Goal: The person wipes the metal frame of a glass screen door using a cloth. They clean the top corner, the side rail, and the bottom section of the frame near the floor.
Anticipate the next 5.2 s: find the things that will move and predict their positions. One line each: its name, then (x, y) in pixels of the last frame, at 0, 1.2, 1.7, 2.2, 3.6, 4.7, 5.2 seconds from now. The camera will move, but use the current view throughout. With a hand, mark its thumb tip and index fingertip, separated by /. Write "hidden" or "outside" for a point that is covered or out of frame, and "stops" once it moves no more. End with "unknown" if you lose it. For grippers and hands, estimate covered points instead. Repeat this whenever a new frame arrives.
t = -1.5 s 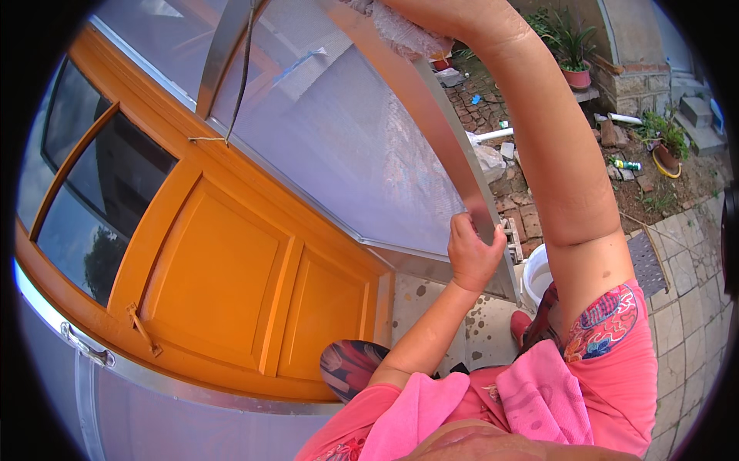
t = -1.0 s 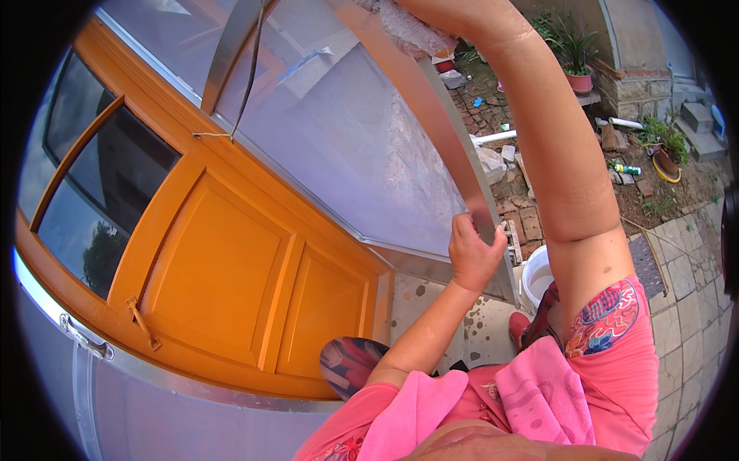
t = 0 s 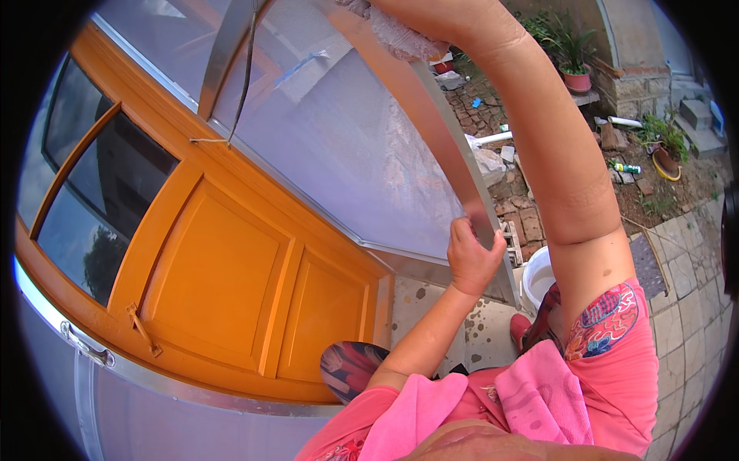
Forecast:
grey cleaning cloth: (401, 32) (415, 87) (409, 82) (409, 83) (416, 87) (421, 93) (423, 84)
right hand: outside (367, 4)/outside outside outside outside (384, 6)/outside outside

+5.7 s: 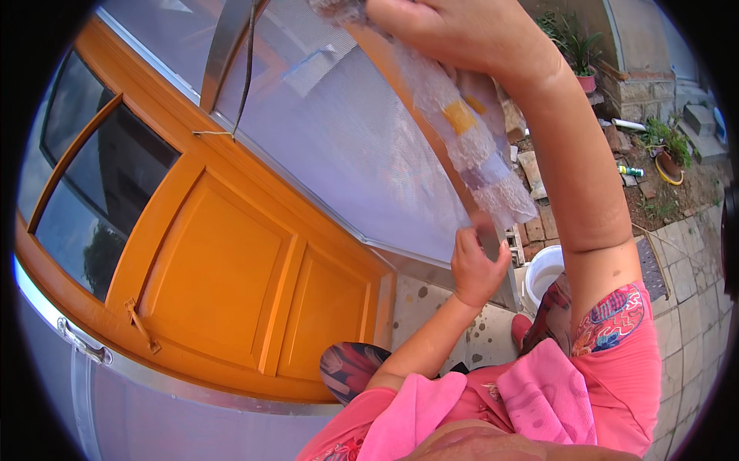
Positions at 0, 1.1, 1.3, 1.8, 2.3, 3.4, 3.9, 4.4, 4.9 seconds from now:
grey cleaning cloth: (436, 92) (429, 80) (424, 81) (470, 158) (428, 93) (511, 267) (516, 303) (517, 322) (522, 315)
left hand: (504, 243)/(482, 231) (503, 244)/(481, 233) (502, 245)/(480, 236) (509, 245)/(483, 229) (508, 246)/(483, 229) (484, 245)/(480, 232) (489, 247)/(483, 230) (499, 250)/(485, 230) (496, 245)/(486, 225)
right hand: outside (424, 36)/outside (417, 37)/outside (487, 163)/(460, 113) (442, 68)/(402, 4) (517, 270)/(517, 238) (520, 297)/(524, 281) (525, 302)/(522, 299) (529, 294)/(522, 293)

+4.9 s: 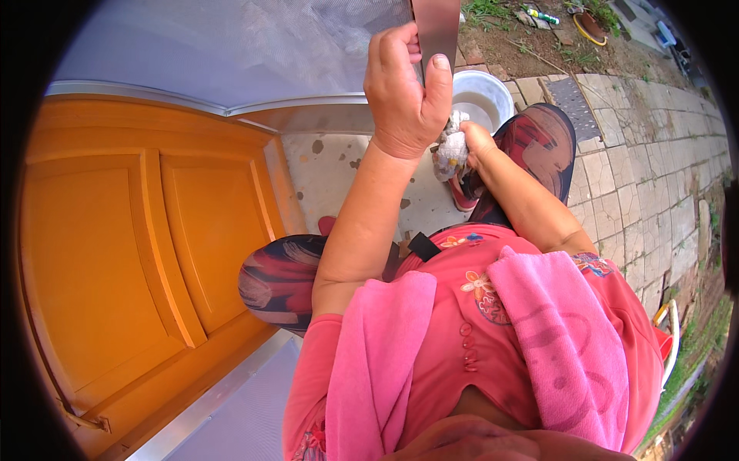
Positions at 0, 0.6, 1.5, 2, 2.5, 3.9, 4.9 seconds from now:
grey cleaning cloth: (450, 150) (486, 119) outside hidden hidden hidden hidden
left hand: (443, 56)/(419, 30) (433, 39)/(423, 34) (439, 20)/outside unknown
right hand: (453, 126)/(444, 125) (524, 108)/(492, 74) outside outside outside stops

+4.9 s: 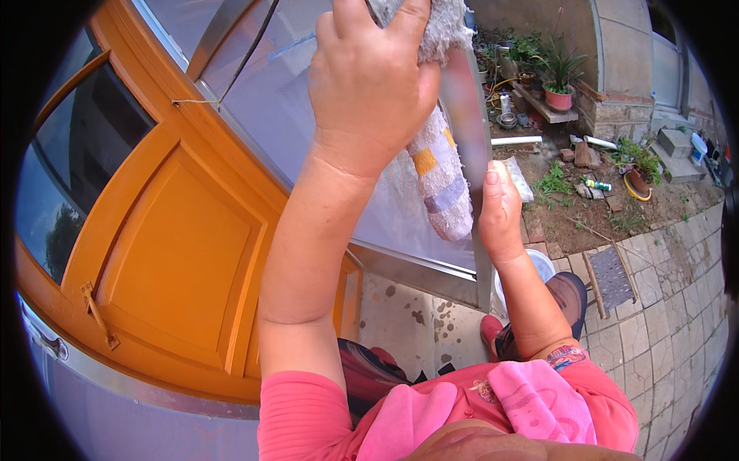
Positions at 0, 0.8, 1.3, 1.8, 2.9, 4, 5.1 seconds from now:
grey cleaning cloth: (436, 69) (451, 75) (454, 69) (451, 67) (441, 75) (429, 89) (486, 176)
left hand: (422, 58)/outside (438, 93)/(452, 29) (437, 69)/(439, 4) (436, 63)/(440, 0) (427, 74)/(431, 13) (404, 5)/outside (475, 199)/(481, 153)
right hand: (491, 170)/(474, 171) (493, 168)/(478, 176) (491, 166)/(475, 171) (489, 166)/(475, 174) (490, 165)/(479, 174) (489, 165)/(478, 172) (522, 163)/(486, 158)

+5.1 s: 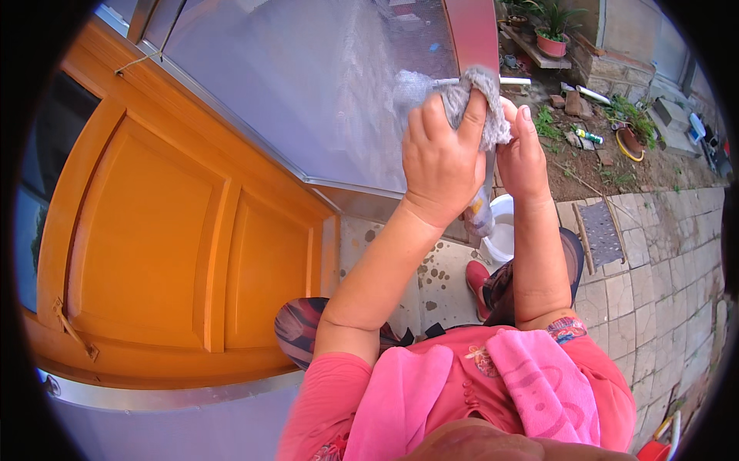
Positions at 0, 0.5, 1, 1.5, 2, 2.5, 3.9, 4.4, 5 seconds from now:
grey cleaning cloth: (483, 115) (479, 171) (481, 186) (480, 181) (488, 176) (492, 175) (480, 199) (469, 182) (463, 192)
left hand: (467, 142)/(478, 88) (476, 192)/(483, 155) (475, 205)/(481, 176) (476, 194)/(485, 169) (481, 192)/(488, 164) (483, 189)/(493, 164) (476, 216)/(477, 188) (466, 200)/(471, 171) (460, 210)/(465, 178)
right hand: (526, 105)/(481, 94) (512, 123)/(482, 108) (516, 120)/(487, 107) (523, 123)/(494, 109) (530, 120)/(495, 107) (530, 123)/(500, 108) (522, 126)/(495, 112) (489, 131)/(473, 126) (497, 134)/(472, 127)

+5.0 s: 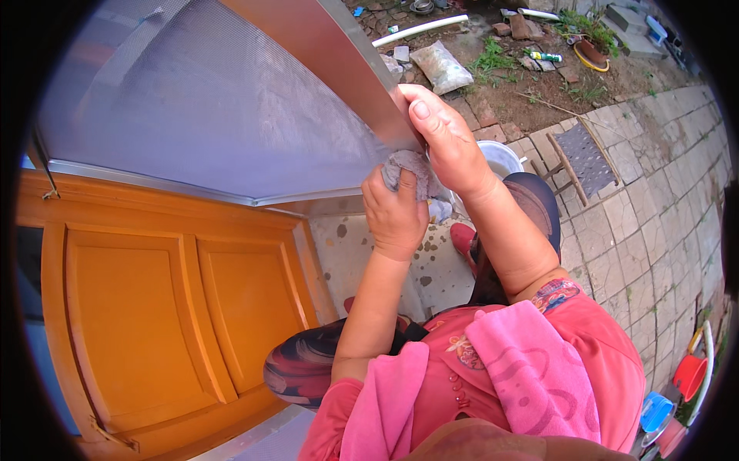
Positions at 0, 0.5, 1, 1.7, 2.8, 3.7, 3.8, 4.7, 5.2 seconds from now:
grey cleaning cloth: (408, 174) (409, 172) (397, 150) (419, 171) (381, 169) (386, 192) (389, 194) (416, 167) (458, 195)
left hand: (412, 193)/(403, 159) (410, 192)/(402, 155) (404, 174)/(394, 128) (418, 193)/(412, 151) (396, 184)/(354, 158) (375, 191)/(371, 172) (378, 193)/(376, 175) (435, 177)/(398, 164) (468, 202)/(446, 194)
right hand: (415, 103)/(384, 101) (432, 96)/(387, 96) (443, 96)/(387, 95) (457, 87)/(393, 86) (456, 99)/(423, 91) (397, 211)/(389, 186) (402, 215)/(392, 190) (431, 114)/(422, 113) (441, 118)/(430, 111)

